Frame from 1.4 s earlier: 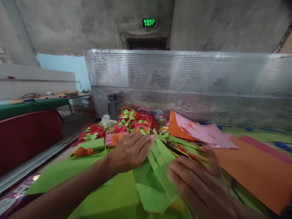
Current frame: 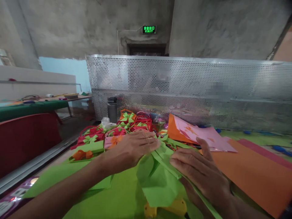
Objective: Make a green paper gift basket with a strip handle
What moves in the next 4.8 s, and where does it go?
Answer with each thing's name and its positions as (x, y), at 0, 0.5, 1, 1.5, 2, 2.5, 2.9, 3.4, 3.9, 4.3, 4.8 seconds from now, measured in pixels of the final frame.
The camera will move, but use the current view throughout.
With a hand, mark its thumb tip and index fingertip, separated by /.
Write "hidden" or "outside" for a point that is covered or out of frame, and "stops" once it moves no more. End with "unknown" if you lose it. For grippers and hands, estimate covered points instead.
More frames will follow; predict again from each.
folded green paper basket piece: (159, 175) (158, 178) (160, 182) (159, 188) (156, 190) (156, 190) (156, 177) (159, 172) (157, 181) (157, 182) (157, 183)
left hand: (149, 150)/(162, 144) (153, 156)/(161, 150) (156, 160)/(168, 155) (156, 159)/(162, 163) (150, 157)/(158, 161) (155, 161)/(166, 160) (154, 150)/(162, 146) (151, 149)/(166, 140) (157, 158)/(174, 151) (154, 158)/(173, 156) (153, 158)/(170, 152)
right hand: (181, 165)/(171, 164) (178, 169)/(169, 167) (181, 167)/(170, 165) (174, 172)/(165, 169) (184, 176)/(171, 171) (190, 184)/(172, 175) (189, 185)/(173, 178) (188, 183)/(172, 176) (187, 185)/(170, 179) (187, 184)/(172, 179) (191, 184)/(173, 179)

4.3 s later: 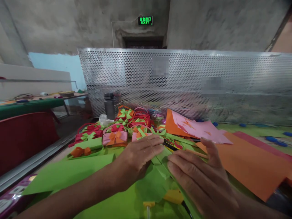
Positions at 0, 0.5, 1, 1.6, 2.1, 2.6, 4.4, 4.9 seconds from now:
folded green paper basket piece: (154, 175) (154, 176) (155, 178) (156, 179) (155, 157) (153, 156) hidden hidden
yellow-handled scissors: (172, 147) (172, 147) (172, 147) (172, 147) (172, 147) (172, 147) (172, 147) (180, 151)
left hand: (151, 152)/(169, 150) (151, 153)/(167, 145) (153, 155)/(166, 147) (150, 153)/(167, 145) (158, 171)/(168, 161) (154, 172)/(166, 160) unknown
right hand: (183, 176)/(169, 171) (186, 175)/(170, 171) (192, 180)/(171, 171) (187, 173)/(172, 172) (179, 176)/(169, 176) (174, 178)/(168, 178) unknown

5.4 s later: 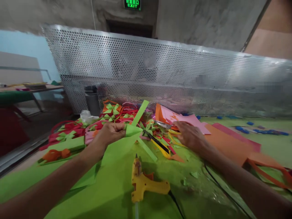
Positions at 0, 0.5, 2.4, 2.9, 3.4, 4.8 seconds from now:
folded green paper basket piece: hidden (123, 144) (123, 157) (125, 151) (138, 153) (125, 131)
yellow-handled scissors: (172, 129) (163, 140) (163, 154) (168, 143) hidden (162, 148)
yellow hot glue gun: (144, 184) (144, 184) (144, 184) (144, 184) (144, 184) (165, 131)
right hand: (177, 134)/(173, 124) (163, 146)/(164, 137) (160, 161)/(158, 157) (162, 145)/(162, 141) unknown

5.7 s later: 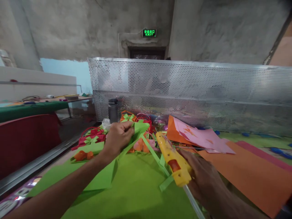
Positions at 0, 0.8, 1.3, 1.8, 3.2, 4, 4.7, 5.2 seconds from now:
folded green paper basket piece: (137, 133) (145, 143) (147, 150) (149, 157) (149, 153) (151, 154) stops
yellow-handled scissors: (176, 160) (176, 160) (176, 160) (178, 158) (182, 156) stops
yellow hot glue gun: (173, 161) (171, 167) (151, 187) (156, 190) stops
left hand: (134, 130)/(134, 137) (139, 136)/(141, 145) unknown
right hand: (187, 170)/(176, 153) (183, 174)/(174, 158) (160, 200)/(156, 175) (186, 160)/(177, 153) (175, 170)/(177, 151) (174, 173)/(176, 154) (173, 172)/(175, 154) (175, 170)/(176, 155)

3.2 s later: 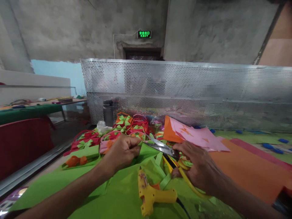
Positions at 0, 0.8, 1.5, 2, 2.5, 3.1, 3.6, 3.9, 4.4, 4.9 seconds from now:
folded green paper basket piece: (144, 156) (146, 157) (147, 157) (146, 158) (147, 158) (143, 151) (142, 145) (139, 139) (139, 144) (140, 148)
yellow hot glue gun: (151, 195) (151, 195) (151, 195) (151, 195) (151, 195) (151, 195) (147, 192) (164, 156) (170, 165) (169, 167)
left hand: (142, 150)/(137, 157) (144, 153)/(142, 159) (142, 155)/(140, 160) (142, 155)/(138, 160) (142, 154)/(135, 159) (140, 144)/(143, 149) (137, 140)/(142, 141) (135, 136)/(139, 139) (137, 140)/(133, 148) (137, 142)/(139, 150)
right hand: (171, 172)/(173, 152) (170, 175)/(172, 155) (169, 174)/(171, 155) (171, 171)/(171, 156) (170, 173)/(172, 158) (182, 163)/(176, 154) (157, 210)/(150, 191) (172, 163)/(165, 149) (180, 167)/(170, 159) (180, 169)/(170, 161)

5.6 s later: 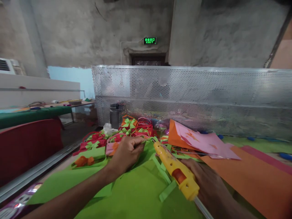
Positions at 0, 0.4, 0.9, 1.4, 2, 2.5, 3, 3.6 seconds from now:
right hand: (187, 176)/(178, 169) (189, 178)/(178, 169) (189, 178)/(179, 171) (188, 178)/(181, 172) (187, 178)/(182, 176) (187, 177)/(183, 175) (189, 178)/(182, 174) (188, 177)/(183, 176)

